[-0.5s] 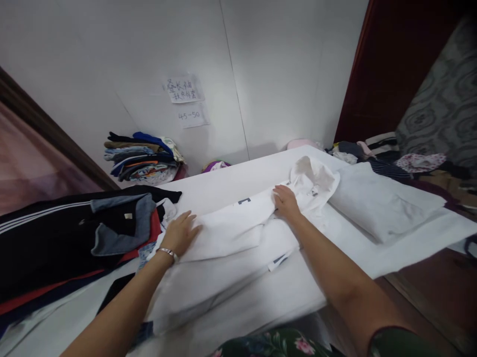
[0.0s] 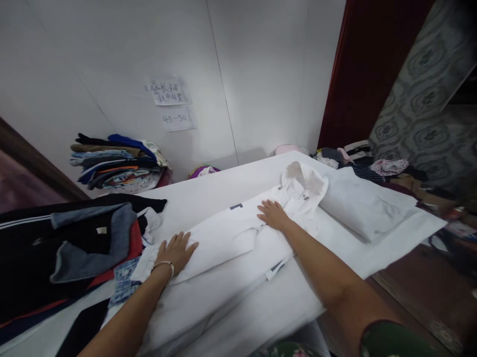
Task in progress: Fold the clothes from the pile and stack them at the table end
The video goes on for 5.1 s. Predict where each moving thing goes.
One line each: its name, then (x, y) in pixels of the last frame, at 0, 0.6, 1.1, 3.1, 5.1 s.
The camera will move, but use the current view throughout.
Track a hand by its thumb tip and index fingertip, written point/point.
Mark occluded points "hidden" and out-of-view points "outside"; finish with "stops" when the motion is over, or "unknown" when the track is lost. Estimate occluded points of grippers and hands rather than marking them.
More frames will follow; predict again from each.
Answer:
white hooded jacket with denim trim: (231, 248) (229, 254) (225, 252) (233, 256) (224, 260)
left hand: (194, 244)/(189, 234) (193, 242)/(188, 230) (247, 257)/(252, 250) (168, 240)/(161, 238) (185, 232)/(176, 236)
right hand: (259, 215)/(258, 207) (264, 206)/(262, 201) (269, 216)/(264, 210) (243, 259)/(231, 242) (244, 219)/(248, 209)

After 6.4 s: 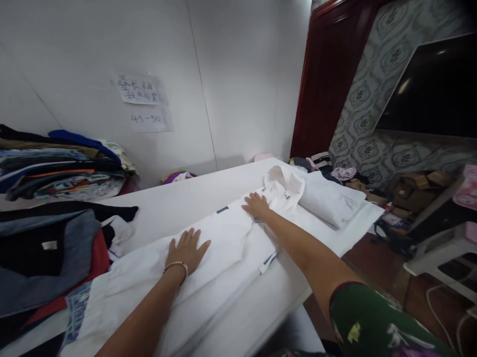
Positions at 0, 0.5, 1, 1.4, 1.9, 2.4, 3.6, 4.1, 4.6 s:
white hooded jacket with denim trim: (221, 257) (221, 257) (221, 257) (221, 257) (221, 257) (221, 257) (224, 253) (226, 251) (209, 272)
left hand: (207, 242)/(199, 231) (209, 242)/(200, 232) (209, 242)/(200, 231) (194, 242)/(180, 232) (190, 243)/(175, 237) (187, 245)/(173, 242) (209, 252)/(201, 238) stops
right hand: (241, 207)/(244, 199) (245, 204)/(247, 199) (229, 243)/(228, 227) (230, 243)/(228, 227) (230, 243)/(228, 227) (228, 243)/(228, 228) (297, 179)/(306, 172) (288, 174)/(287, 178) (256, 265)/(244, 256)

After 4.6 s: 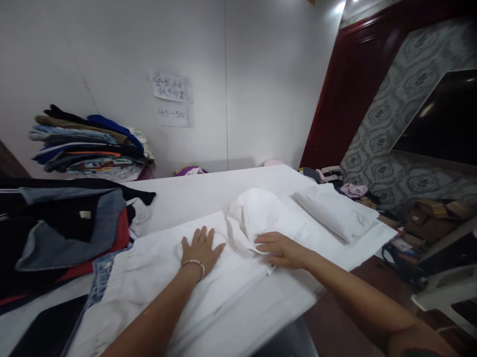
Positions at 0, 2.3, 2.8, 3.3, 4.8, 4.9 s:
left hand: (221, 243)/(212, 230) (235, 213)/(239, 214) (227, 214)/(225, 219) unknown
right hand: (266, 262)/(255, 253) (242, 248)/(236, 249) (301, 248)/(292, 237) (283, 254)/(274, 248) (253, 205)/(253, 203) (253, 204)/(253, 201)

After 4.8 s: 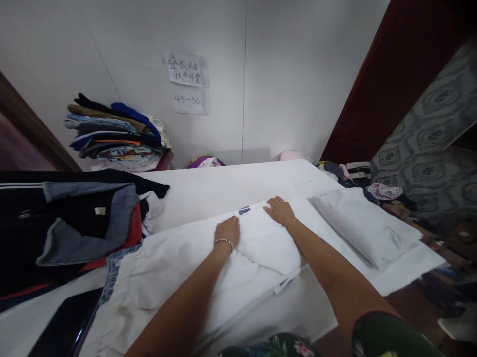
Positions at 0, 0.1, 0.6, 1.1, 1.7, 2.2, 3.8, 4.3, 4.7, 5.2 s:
white hooded jacket with denim trim: (218, 263) (218, 263) (221, 261) (222, 262) (224, 261) (223, 263) (221, 263) (246, 254) (265, 258) (265, 254)
left hand: (237, 220)/(238, 224) (237, 220)/(238, 224) (238, 219)/(238, 223) (242, 218)/(240, 212) (278, 267)/(280, 248) (269, 253)/(277, 257) (280, 268)/(273, 264) (270, 285)/(270, 269) (195, 252)/(186, 238) (193, 256)/(176, 235)
right hand: (265, 208)/(266, 204) (266, 206)/(266, 202) (286, 238)/(282, 225) (316, 259)/(308, 247) (292, 260)/(286, 257) (293, 263)/(289, 263) (294, 220)/(298, 214) (309, 220)/(312, 215) unknown

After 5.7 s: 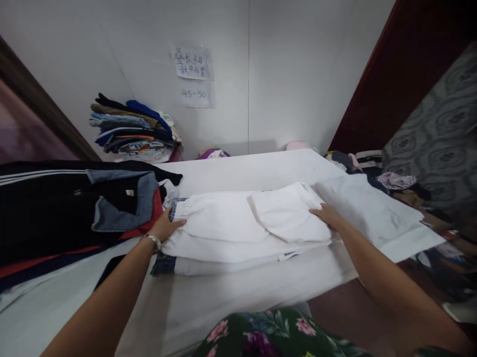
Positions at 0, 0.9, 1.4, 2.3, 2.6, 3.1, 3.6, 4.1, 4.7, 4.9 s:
left hand: (185, 219)/(174, 207) (264, 195)/(257, 198) (253, 203)/(252, 198) (275, 213)/(270, 202) (285, 217)/(279, 201) (276, 224)/(284, 222) (272, 229)/(283, 227) (288, 213)/(281, 200) (279, 217)/(270, 202) (280, 218)/(271, 202)
right hand: (310, 210)/(313, 208) (291, 192)/(288, 184) (291, 190)/(293, 191) (307, 188)/(303, 185) (332, 232)/(325, 215) (322, 238)/(315, 218) (323, 232)/(316, 228) (301, 216)/(299, 203) (288, 205)/(290, 193) (291, 205)/(294, 195)

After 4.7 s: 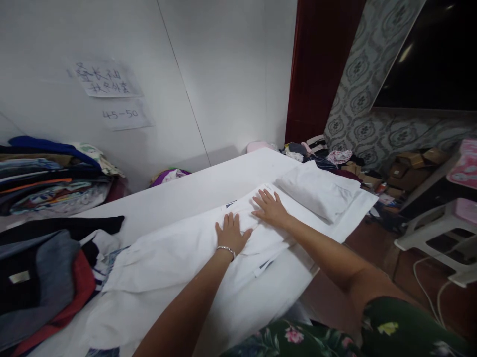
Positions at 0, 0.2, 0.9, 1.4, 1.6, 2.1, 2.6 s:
left hand: (249, 229)/(237, 215) (250, 229)/(239, 215) (251, 230)/(239, 216) (202, 275)/(196, 259) (155, 278)/(142, 269) (137, 277)/(110, 283) (139, 279)/(116, 282)
right hand: (254, 214)/(254, 199) (258, 211)/(260, 199) (268, 206)/(268, 197) (268, 218)/(265, 207) (244, 230)/(239, 217) (228, 249)/(225, 235) (220, 253)/(218, 237)

